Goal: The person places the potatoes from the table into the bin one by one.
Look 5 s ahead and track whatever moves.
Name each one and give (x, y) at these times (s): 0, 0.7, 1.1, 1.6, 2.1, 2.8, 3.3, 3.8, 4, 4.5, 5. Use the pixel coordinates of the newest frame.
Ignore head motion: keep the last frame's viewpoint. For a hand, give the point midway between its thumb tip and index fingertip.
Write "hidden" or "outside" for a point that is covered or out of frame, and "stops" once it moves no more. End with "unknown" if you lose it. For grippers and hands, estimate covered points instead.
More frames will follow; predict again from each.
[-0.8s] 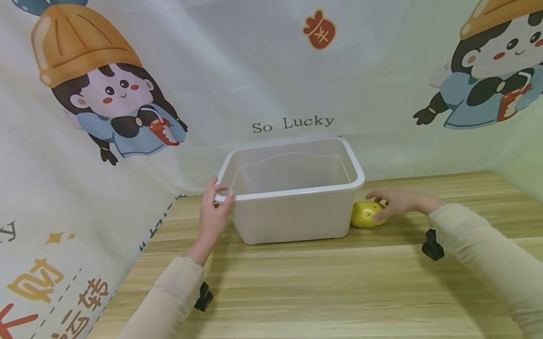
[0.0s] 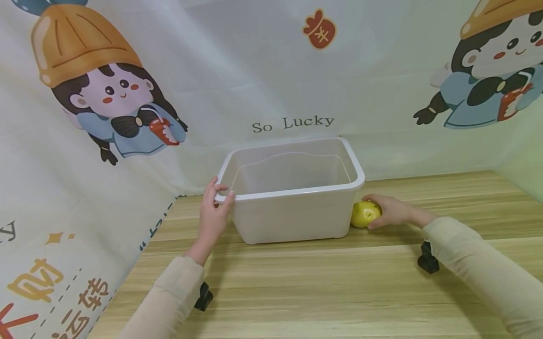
yellow potato: (366, 215) (367, 210) (371, 203) (377, 191) (382, 180) (383, 158) (378, 147) (366, 141) (359, 137) (344, 136) (332, 141)
right hand: (352, 211) (355, 207) (359, 198) (364, 189) (368, 177) (370, 157) (365, 147) (354, 140) (348, 138) (333, 136) (322, 141)

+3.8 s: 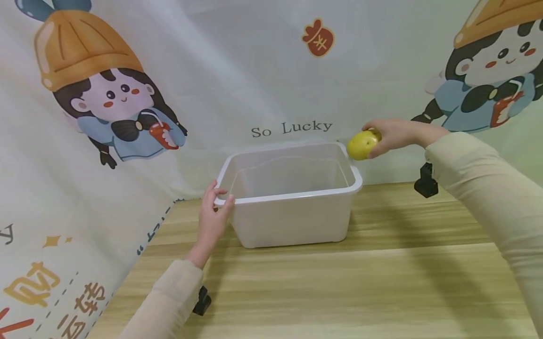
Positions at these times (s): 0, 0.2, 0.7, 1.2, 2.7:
yellow potato: (363, 145) (357, 142) (342, 140) (330, 145) (299, 192)
right hand: (351, 144) (345, 142) (331, 141) (320, 145) (294, 155)

